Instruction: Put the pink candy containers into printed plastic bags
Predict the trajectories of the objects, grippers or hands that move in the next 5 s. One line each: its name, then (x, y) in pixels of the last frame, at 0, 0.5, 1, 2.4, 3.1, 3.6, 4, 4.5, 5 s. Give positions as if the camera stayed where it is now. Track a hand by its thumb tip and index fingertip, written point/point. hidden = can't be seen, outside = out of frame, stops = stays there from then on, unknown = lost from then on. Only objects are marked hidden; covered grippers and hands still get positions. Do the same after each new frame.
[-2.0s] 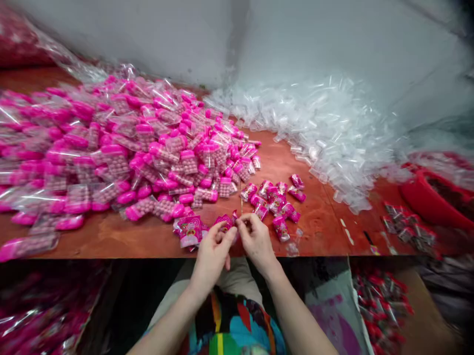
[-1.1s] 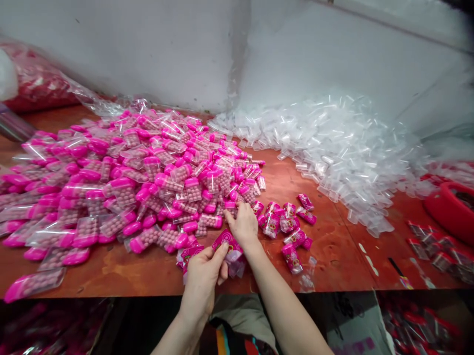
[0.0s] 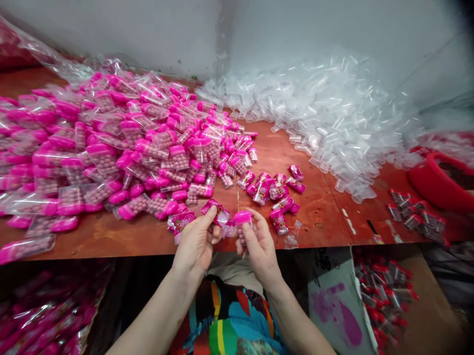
pink printed plastic bag: (216, 211) (220, 212) (221, 214) (234, 222) (247, 218) (284, 207) stops
pink printed plastic bag: hidden hidden hidden hidden (218, 221) (217, 220) (217, 219) (223, 213) (233, 209)
left hand: (219, 208)/(214, 222) (218, 210)/(217, 226) (222, 214)/(221, 230) (244, 227)/(242, 246) (245, 227)/(247, 237) (227, 231)/(230, 244) (229, 230)/(229, 244) (229, 218)/(227, 215) (239, 223)/(237, 224)
right hand: (244, 223)/(243, 213) (241, 225)/(241, 217) (243, 223)/(244, 215) (244, 229)/(240, 216) (252, 227)/(253, 208) (228, 220)/(228, 222) (228, 219)/(230, 221) (232, 218)/(236, 218) (240, 219)/(241, 201)

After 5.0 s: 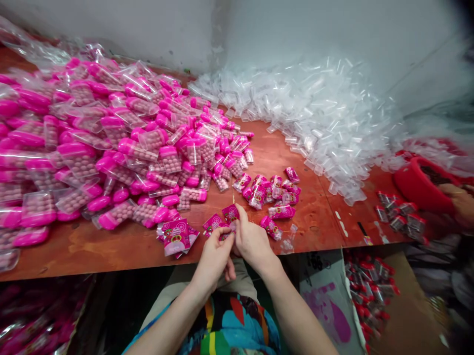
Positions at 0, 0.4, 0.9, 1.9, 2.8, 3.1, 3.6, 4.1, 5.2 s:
pink printed plastic bag: (230, 216) (240, 212) (228, 213) (208, 203) (192, 197) (206, 209) (211, 214) (210, 213) (218, 211)
pink-capped candy container: hidden hidden hidden hidden (227, 205) (232, 222) (229, 230) (224, 234) (229, 229)
left hand: (237, 231)/(233, 231) (237, 223)/(232, 219) unknown
right hand: (236, 226)/(238, 206) (247, 218)/(242, 212) (234, 216)/(233, 221) (222, 206)/(227, 223) (228, 196)/(220, 199) (234, 212)/(224, 209) (235, 224)/(231, 208) (226, 233)/(228, 211) (230, 238)/(233, 214)

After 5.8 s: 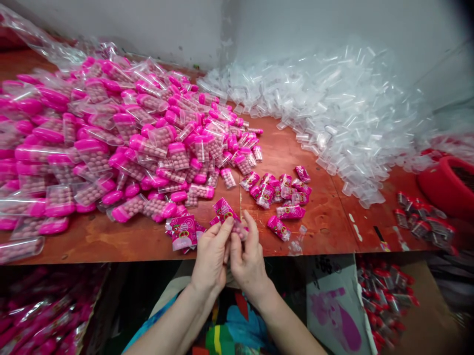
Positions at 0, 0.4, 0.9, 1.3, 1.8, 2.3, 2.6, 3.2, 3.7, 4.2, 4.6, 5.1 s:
pink printed plastic bag: (227, 213) (238, 222) (258, 200) (271, 165) stops
pink-capped candy container: (238, 229) (242, 228) (259, 204) hidden hidden hidden hidden hidden hidden hidden hidden hidden
pink printed plastic bag: hidden (220, 224) (220, 224) (224, 225) (231, 220) (231, 214) (223, 211) (221, 195) (206, 183) (207, 193) (214, 207) (218, 210)
pink-capped candy container: (228, 177) (228, 177) (228, 177) (228, 177) (228, 177) (228, 177) (228, 177) (228, 177) (224, 177) (237, 209) (241, 210) (242, 222)
left hand: (234, 219)/(232, 233) (244, 231)/(239, 253) (248, 238)/(254, 243) (232, 247)/(234, 259) (237, 227)/(236, 239) (229, 212)/(226, 224) (227, 205)/(223, 216) (225, 196)/(223, 207) (209, 186)/(205, 193) (208, 191)/(206, 201) (226, 209)/(225, 218) (224, 206)/(219, 223)
right hand: (234, 236)/(241, 214) (245, 235)/(237, 218) (267, 210)/(253, 214) (236, 229)/(236, 229) (245, 223)/(240, 214) (239, 215)/(239, 208) (233, 210)/(232, 208) (228, 199)/(222, 195) (224, 179)/(224, 173) (235, 205)/(235, 201) (231, 212)/(238, 201) (241, 223)/(240, 215)

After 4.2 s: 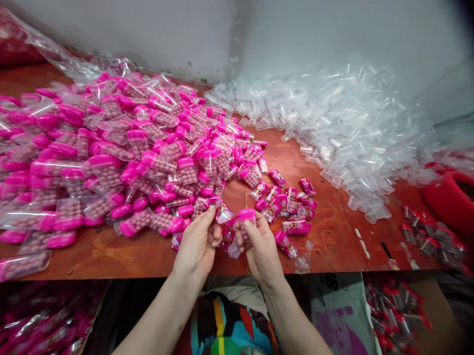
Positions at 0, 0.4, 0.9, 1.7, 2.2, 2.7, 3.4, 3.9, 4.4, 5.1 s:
pink printed plastic bag: (221, 212) (228, 227) (231, 230) (234, 233) (238, 232) (236, 234) (240, 232) (238, 229) (244, 235) (245, 240)
pink-capped candy container: (247, 226) (251, 226) (252, 239) (252, 242) (248, 249) (245, 247) (247, 255) (245, 248) (248, 250) (252, 257)
left hand: (219, 208)/(217, 217) (237, 227)/(235, 235) (235, 223)/(229, 240) (235, 225)/(235, 242) (241, 227)/(240, 245) (244, 235)/(242, 260) (246, 241)/(246, 255) (242, 233)/(243, 248) (242, 234)/(244, 247) (246, 238)/(249, 261)
right hand: (246, 222)/(245, 217) (241, 229)/(248, 217) (251, 242)/(250, 232) (251, 244)/(250, 235) (250, 247)/(249, 228) (242, 253)/(244, 228) (253, 248)/(248, 233) (244, 258)/(251, 234) (253, 258)/(250, 236) (262, 258)/(254, 239)

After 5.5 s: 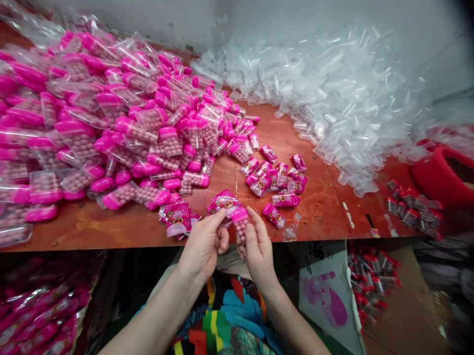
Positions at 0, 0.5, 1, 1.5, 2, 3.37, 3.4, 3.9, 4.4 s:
pink printed plastic bag: (225, 204) (226, 206) (234, 203) (231, 205) (227, 204) (229, 204) (229, 204) (230, 204) (234, 213)
left hand: (233, 210)/(232, 224) (235, 213)/(238, 231) (242, 217)/(244, 231) (240, 214)/(243, 230) (233, 210)/(233, 227) (238, 214)/(243, 226) (239, 215)/(243, 227) (234, 213)/(236, 220) (230, 200)/(226, 208)
right hand: (249, 226)/(246, 210) (242, 229)/(244, 211) (246, 227)/(248, 207) (240, 230)/(245, 208) (234, 233)/(236, 218) (246, 224)/(244, 210) (246, 225)/(245, 210) (240, 231)/(241, 210) (248, 234)/(245, 218)

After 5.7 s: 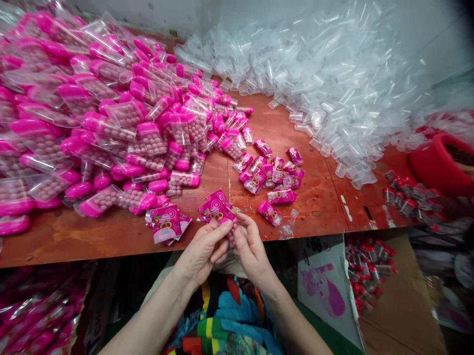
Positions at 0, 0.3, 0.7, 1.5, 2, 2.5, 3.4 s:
pink printed plastic bag: (220, 209) (221, 207) (222, 207) (220, 207) (220, 208) (220, 208) (222, 219)
left hand: (233, 222)/(235, 234) (235, 219)/(235, 232) (232, 216)/(232, 230) (231, 218)/(233, 229) (230, 218)/(233, 231) (231, 224)/(233, 234) (234, 229)/(237, 249)

